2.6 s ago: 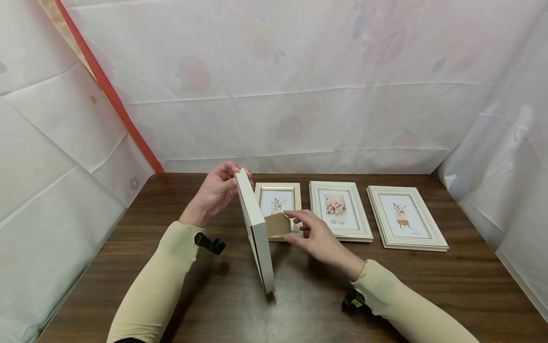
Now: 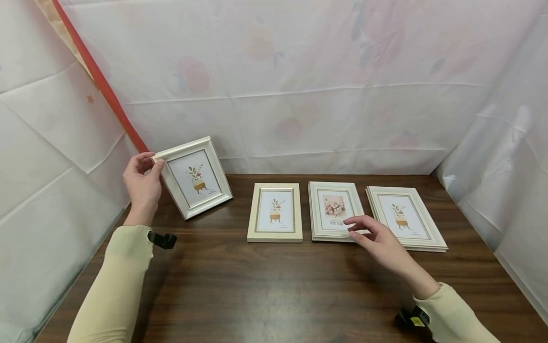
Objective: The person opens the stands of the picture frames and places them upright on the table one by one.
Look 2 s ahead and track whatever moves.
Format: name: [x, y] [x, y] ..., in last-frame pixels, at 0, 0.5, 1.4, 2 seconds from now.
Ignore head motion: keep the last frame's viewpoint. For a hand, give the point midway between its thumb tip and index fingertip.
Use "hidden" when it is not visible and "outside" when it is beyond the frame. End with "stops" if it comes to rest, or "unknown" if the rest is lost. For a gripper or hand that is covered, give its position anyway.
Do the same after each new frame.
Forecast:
left hand: [150, 156] [145, 156] [223, 180] [246, 181]
right hand: [340, 229] [343, 227] [383, 210] [373, 217]

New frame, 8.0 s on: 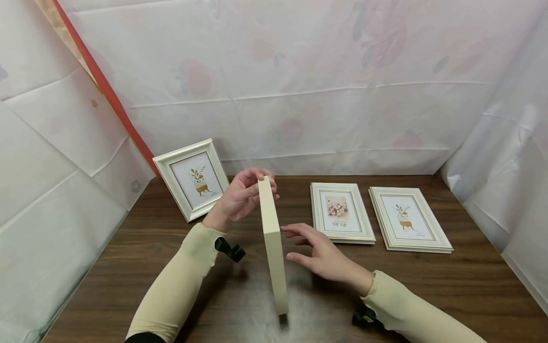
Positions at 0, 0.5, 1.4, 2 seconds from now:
right hand: [277, 243] [274, 243] [294, 234] [304, 233]

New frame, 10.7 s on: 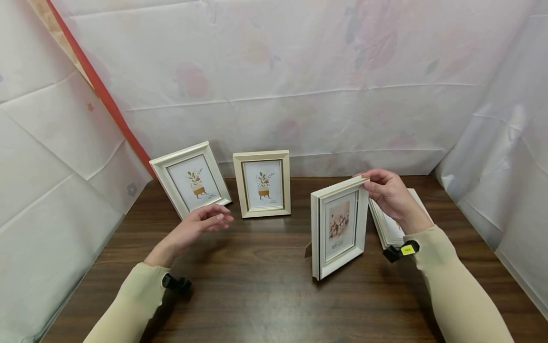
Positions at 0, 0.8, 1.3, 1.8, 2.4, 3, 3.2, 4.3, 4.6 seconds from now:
white picture frame with pink flower print: [340, 227] [349, 236] [347, 240] [345, 241] [345, 241] [359, 250] [359, 250] [356, 240] [357, 234]
left hand: [218, 215] [243, 234] [268, 242] [299, 265] [302, 277] [289, 256] [289, 255] [251, 239] [229, 231]
right hand: [358, 181] [362, 180] [355, 181] [353, 182] [354, 182] [354, 187] [353, 187] [366, 184] [374, 185]

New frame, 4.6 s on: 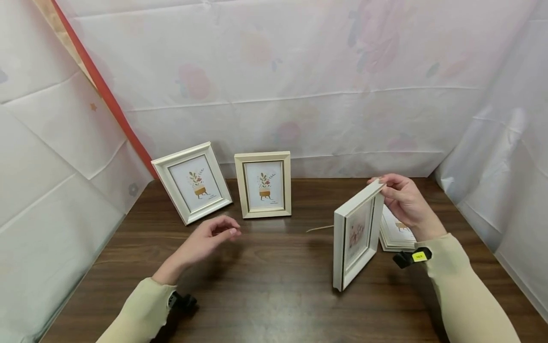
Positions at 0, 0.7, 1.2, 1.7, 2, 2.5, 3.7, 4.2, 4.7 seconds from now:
white picture frame with pink flower print: [358, 234] [344, 205] [336, 192] stops
left hand: [230, 231] [219, 230] [234, 238] [243, 246] [256, 250] [278, 256] [245, 244] [237, 244] [238, 244]
right hand: [375, 186] [368, 169] [360, 163] [360, 163] [363, 163] [380, 168] [412, 191] [412, 194] [415, 189]

